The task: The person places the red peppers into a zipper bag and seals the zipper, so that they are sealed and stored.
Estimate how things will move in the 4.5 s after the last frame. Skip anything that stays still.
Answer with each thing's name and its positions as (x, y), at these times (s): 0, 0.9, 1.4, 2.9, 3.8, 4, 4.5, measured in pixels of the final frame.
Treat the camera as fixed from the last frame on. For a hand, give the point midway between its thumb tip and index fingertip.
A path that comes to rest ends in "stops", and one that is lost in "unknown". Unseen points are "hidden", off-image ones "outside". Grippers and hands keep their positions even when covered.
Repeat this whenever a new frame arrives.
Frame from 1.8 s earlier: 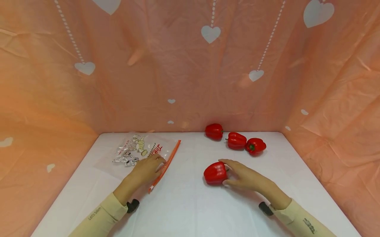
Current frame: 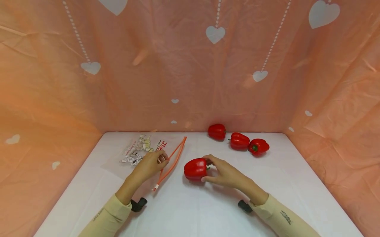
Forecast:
red bell pepper: (195, 169) (186, 158) (183, 155) (179, 154) (174, 154) (174, 154) (169, 157)
left hand: (166, 162) (166, 160) (166, 156) (167, 151) stops
right hand: (199, 171) (190, 160) (185, 156) (181, 155) (175, 154) stops

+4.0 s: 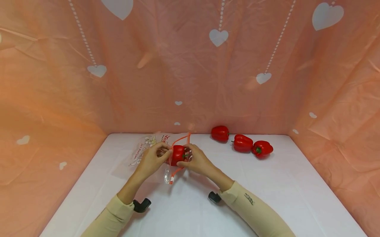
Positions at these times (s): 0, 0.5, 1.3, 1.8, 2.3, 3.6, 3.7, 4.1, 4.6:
right hand: (177, 155) (176, 155) (194, 157) (209, 157) (224, 156) (252, 147) (253, 147) (256, 146) (258, 146)

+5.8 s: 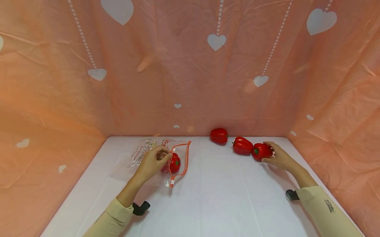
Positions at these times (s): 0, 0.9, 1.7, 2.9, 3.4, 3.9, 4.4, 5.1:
red bell pepper: (262, 152) (262, 156) (252, 162) (223, 162) (213, 164) (204, 165) (193, 165) (186, 166)
right hand: (260, 152) (265, 158) (253, 164) (225, 164) (215, 165) (206, 165) (194, 166) (188, 166)

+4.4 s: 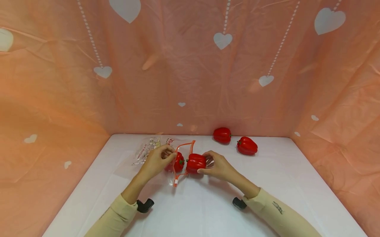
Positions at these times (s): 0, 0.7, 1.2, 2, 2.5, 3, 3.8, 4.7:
red bell pepper: (175, 162) (175, 162) (168, 162) (161, 159) (156, 157) (156, 157) (156, 157) hidden
red bell pepper: (197, 163) (190, 164) (184, 164) (175, 166) (172, 167) stops
right hand: (198, 164) (191, 164) (188, 165) (179, 167) (176, 167) (179, 168) (198, 164) (221, 157)

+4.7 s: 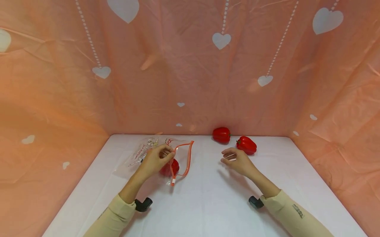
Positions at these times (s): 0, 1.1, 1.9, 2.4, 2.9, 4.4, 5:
red bell pepper: (246, 145) (246, 145) (247, 146) (247, 146) (246, 146) (226, 150) (216, 154)
right hand: (220, 157) (243, 145) (248, 144) (248, 147) (248, 148) (230, 152) (220, 155)

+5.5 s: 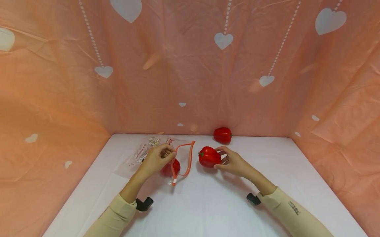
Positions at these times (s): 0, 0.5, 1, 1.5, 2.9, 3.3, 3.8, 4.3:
red bell pepper: (210, 157) (202, 159) (194, 160) (192, 159) (184, 155) (180, 154) stops
right hand: (212, 159) (204, 161) (196, 161) (194, 160) (190, 156) (186, 156) stops

